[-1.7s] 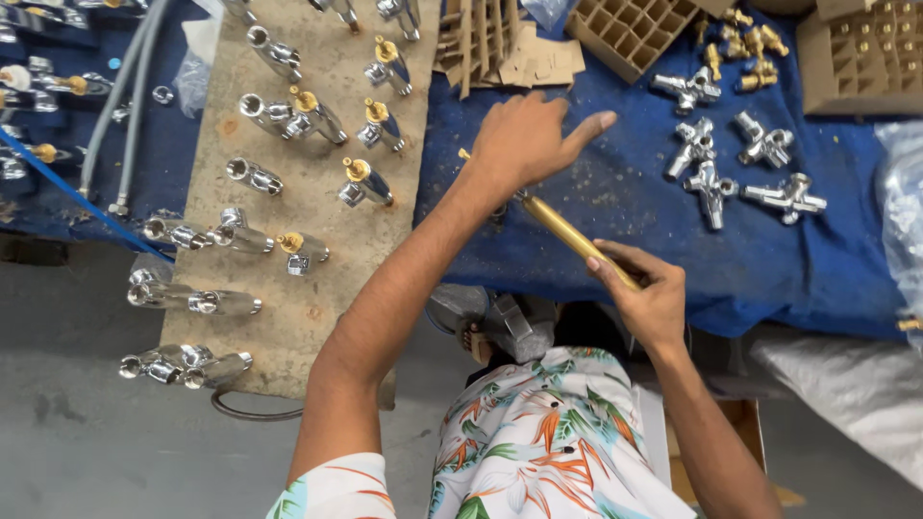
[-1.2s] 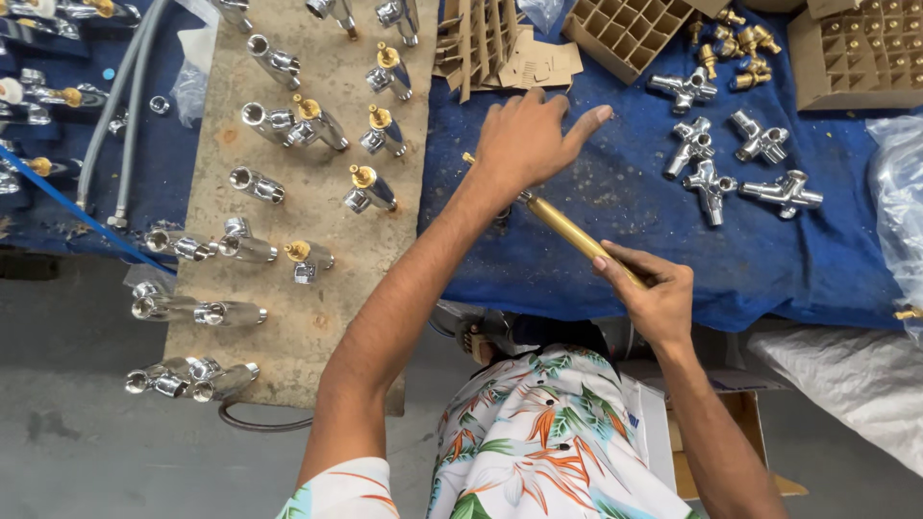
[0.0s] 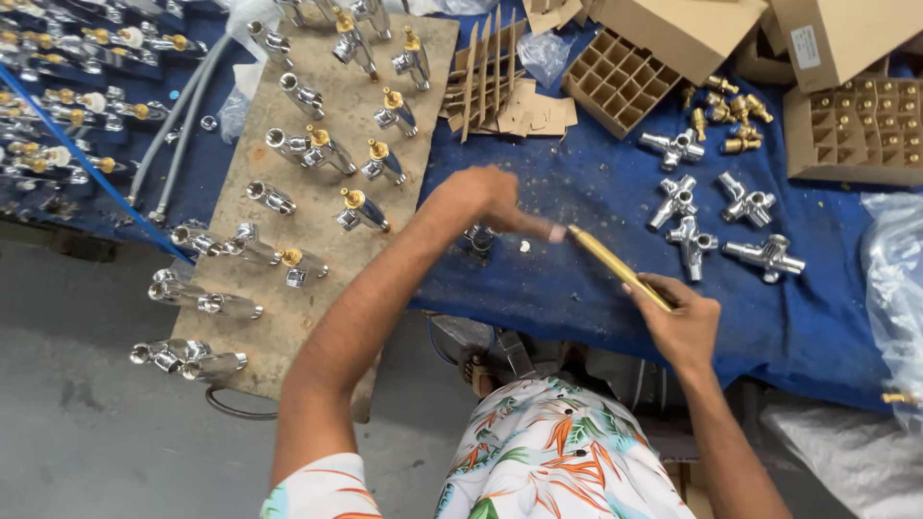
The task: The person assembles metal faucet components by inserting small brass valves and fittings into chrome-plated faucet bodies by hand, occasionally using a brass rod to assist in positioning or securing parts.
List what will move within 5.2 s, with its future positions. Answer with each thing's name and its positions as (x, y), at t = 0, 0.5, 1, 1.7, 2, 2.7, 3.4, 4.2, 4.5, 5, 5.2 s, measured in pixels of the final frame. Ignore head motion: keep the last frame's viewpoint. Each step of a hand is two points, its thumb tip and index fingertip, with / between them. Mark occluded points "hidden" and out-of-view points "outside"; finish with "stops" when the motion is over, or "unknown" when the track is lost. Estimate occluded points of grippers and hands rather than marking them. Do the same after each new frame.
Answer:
chrome faucet body with two brass valves: (483, 228) (526, 180) (623, 202) (863, 261) (874, 248) (852, 245) (831, 237) stops
chrome cross-shaped faucet body: (767, 257) (767, 257) (767, 257) (767, 257) (767, 257) (767, 257) (767, 257) (767, 257) (782, 276) (739, 333) (680, 364)
left hand: (552, 243)/(496, 219) (522, 205)/(514, 186) (615, 175)/(634, 188) (767, 312)/(746, 269) (712, 332)/(703, 309) (684, 342)/(678, 327) (675, 348)/(667, 335) (665, 345)/(655, 333) (670, 348)/(661, 336) (731, 345)/(720, 304) (686, 323)/(701, 341)
right hand: (632, 285)/(645, 272) (633, 290)/(649, 279) (672, 286)/(678, 270) (830, 269)/(865, 260) (859, 264)/(869, 233) (822, 272)/(826, 243) (842, 217)/(846, 236) (826, 266)/(836, 263) (766, 285)/(791, 268) (771, 352)/(773, 309) (851, 229)/(847, 211)

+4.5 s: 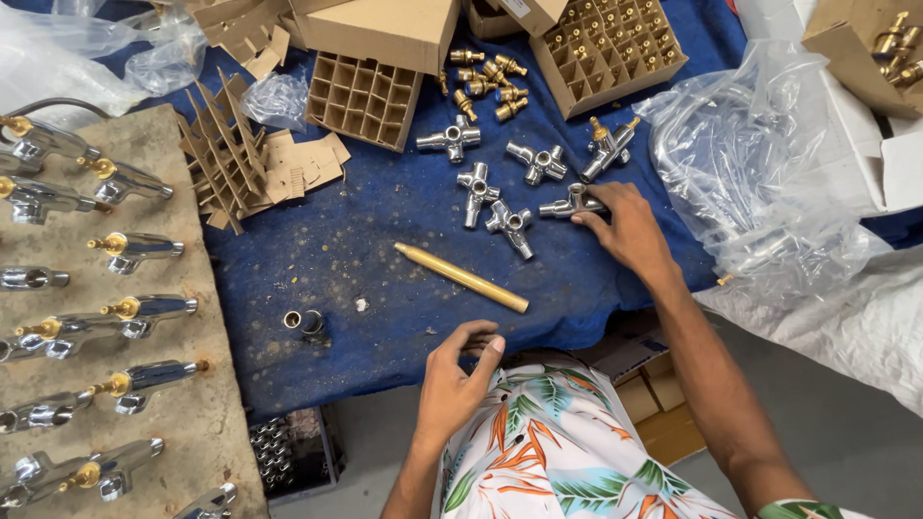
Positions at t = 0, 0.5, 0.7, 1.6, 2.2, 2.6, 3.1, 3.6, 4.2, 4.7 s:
chrome cross-shaped faucet body: (575, 206) (520, 320) (502, 359) (413, 377) (379, 406) (375, 417) (370, 406) (357, 433) (357, 411) (361, 393)
small brass valve: hidden hidden hidden (587, 72) (425, 375) (426, 377) (400, 370) (355, 386) (342, 366) (340, 349)
left hand: (498, 340)/(494, 325) (529, 327)/(515, 283) (494, 315)/(524, 316) (412, 375)/(417, 341) (421, 428)/(392, 379) (413, 441)/(358, 386) (357, 413)/(368, 379) (320, 435)/(342, 388) (335, 420)/(345, 377) (338, 394)/(348, 373)
right hand: (571, 217)/(585, 189) (561, 318)/(542, 280) (578, 164)/(568, 148) (612, 69)/(602, 71) (437, 382)/(420, 366) (418, 387)/(416, 362) (474, 201)/(487, 197) (568, 32)/(567, 23) (531, 14)/outside unknown

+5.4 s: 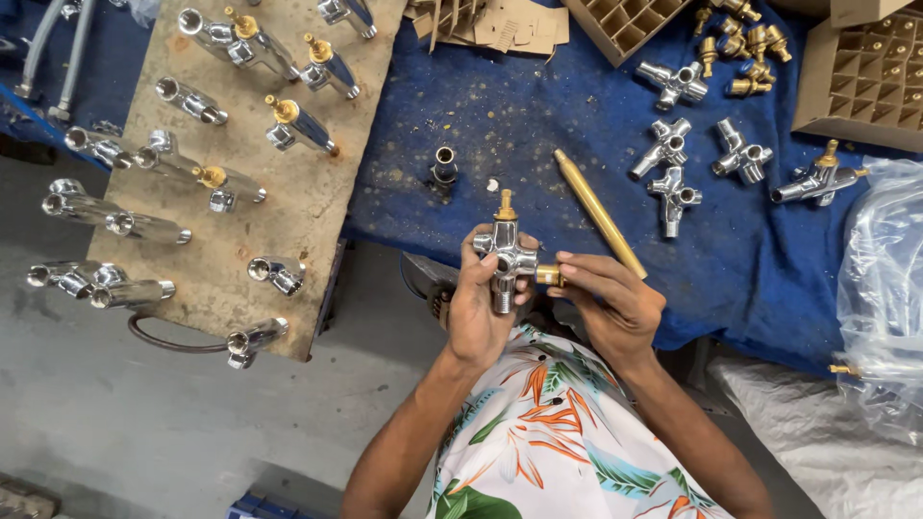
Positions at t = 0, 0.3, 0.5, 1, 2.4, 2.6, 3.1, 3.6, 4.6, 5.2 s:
brass rod: (600, 213) (600, 213) (600, 213) (600, 213) (572, 229) (562, 234) (533, 226) (546, 231) (551, 222) (543, 216)
chrome cross-shaped faucet body: (506, 261) (514, 268) (518, 264) (520, 268) (445, 139) (445, 143) (445, 148) (450, 143) (475, 156) (464, 152)
small brass valve: (505, 206) (516, 213) (516, 210) (526, 216) (442, 99) (437, 101) hidden hidden hidden hidden
left hand: (491, 257)/(497, 226) (500, 261)/(506, 235) (508, 260)/(510, 232) (508, 269)/(509, 231) (461, 141)/(451, 101) (452, 140)/(441, 114) (456, 138)/(437, 132) (459, 99)/(436, 127) (526, 81)/(497, 74) (493, 66)/(463, 52)
right hand: (559, 282)/(567, 264) (563, 280)/(567, 258) (559, 271)/(561, 260) (556, 283)/(563, 270) (579, 264)/(570, 231) (579, 272)/(572, 232) (560, 262)/(547, 229) (578, 246)/(561, 226) (572, 246)/(582, 229) (571, 247)/(577, 232)

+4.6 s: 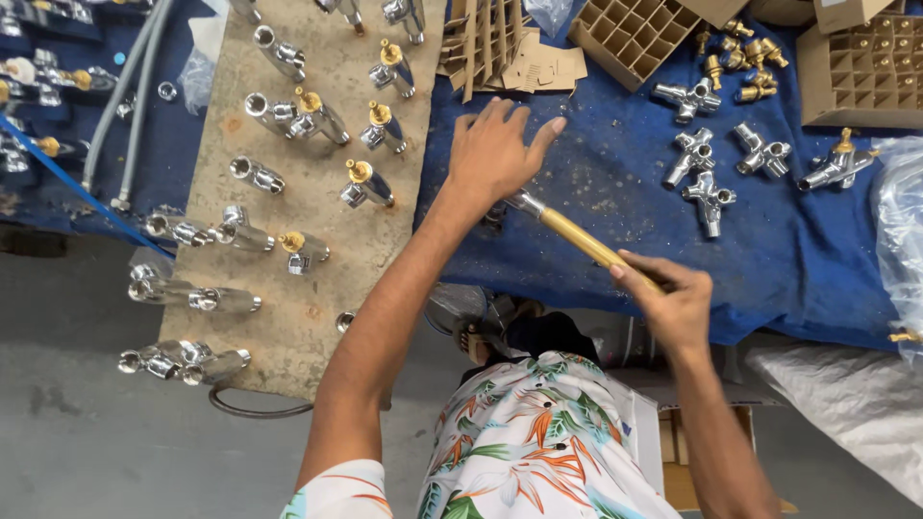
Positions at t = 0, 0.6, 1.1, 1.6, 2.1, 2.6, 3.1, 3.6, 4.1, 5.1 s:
brass rod: (596, 249) (585, 245) (661, 260) (682, 236) (662, 244) (620, 229) (600, 225) (559, 230) stops
chrome cross-shaped faucet body: (512, 196) (506, 194) (482, 191) (461, 207) (469, 196) (475, 198) (478, 178) (481, 184) (496, 187) hidden
small brass valve: hidden hidden hidden (479, 244) (457, 236) (458, 214) (454, 193) (451, 172) (447, 152) (449, 159)
left hand: (559, 125)/(522, 120) (530, 115)/(497, 105) (519, 191)/(481, 195) (470, 216)/(452, 181) (477, 186)/(468, 169) (488, 148)/(459, 155) (508, 172)/(494, 171) (507, 168)/(487, 176) (567, 89)/(524, 149) (573, 108)/(532, 80)
right hand: (618, 269)/(623, 252) (615, 270)/(616, 256) (706, 289)/(652, 276) (703, 276)/(662, 259) (679, 280)/(646, 263) (643, 266)/(620, 247) (621, 259)/(607, 238) (586, 248)/(569, 234) (582, 246)/(573, 237) (583, 247)/(582, 245)

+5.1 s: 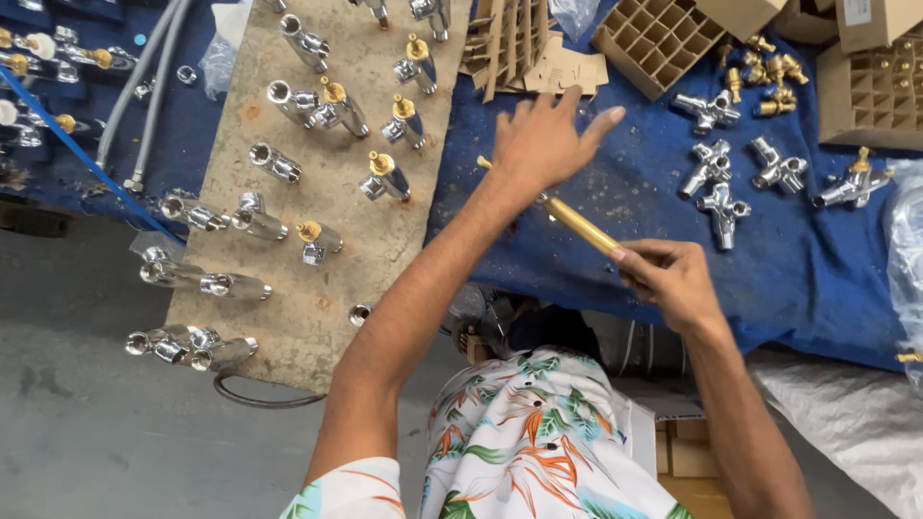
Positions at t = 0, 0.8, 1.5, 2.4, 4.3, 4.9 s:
brass rod: (594, 235) (659, 230) (677, 217) stops
chrome cross-shaped faucet body: hidden (521, 199) (780, 224) (861, 261) (893, 241) (893, 241)
chrome cross-shaped faucet body: (724, 211) (724, 211) (724, 211) (724, 211) (613, 329) (606, 295)
small brass valve: (485, 163) (646, 185) (811, 208) (823, 251) hidden hidden
left hand: (615, 116)/(571, 88) (542, 215)/(526, 189) (800, 218)/(780, 211) (840, 290)/(811, 248) (636, 300)/(649, 304) (634, 297)/(627, 274)
right hand: (618, 255)/(614, 253) (668, 246)/(681, 228) (808, 267)/(812, 239) (893, 253)/(884, 241) (900, 101)/(908, 99) unknown

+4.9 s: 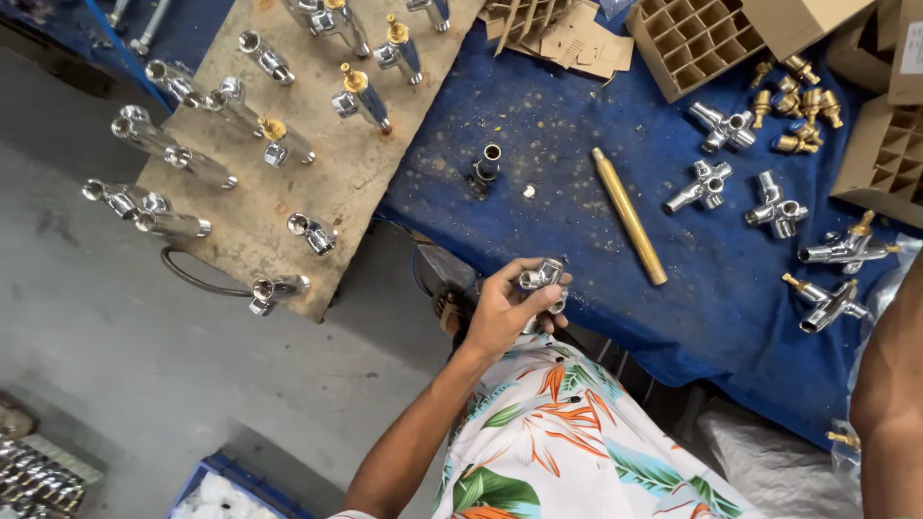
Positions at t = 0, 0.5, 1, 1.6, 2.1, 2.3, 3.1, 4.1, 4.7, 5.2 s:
brass rod: (629, 216) (629, 216) (629, 216) (629, 216) (629, 216) (622, 222) (623, 226) (552, 219) (555, 224) (558, 226)
chrome cross-shaped faucet body: (544, 285) (546, 303) (548, 305) (543, 302) (539, 298) (481, 204) hidden (487, 177) (497, 159) (509, 159)
small brass valve: hidden (736, 260) (598, 316) (588, 311) (582, 308) (529, 204) hidden hidden hidden hidden
left hand: (548, 285)/(555, 265) (542, 299)/(551, 287) (558, 313)/(562, 295) (548, 311)/(553, 299) (546, 293)/(547, 283) (502, 198)/(494, 190) (510, 143)/(506, 125) (513, 139)/(482, 156) (550, 74)/(507, 109) (579, 96)/(556, 79)

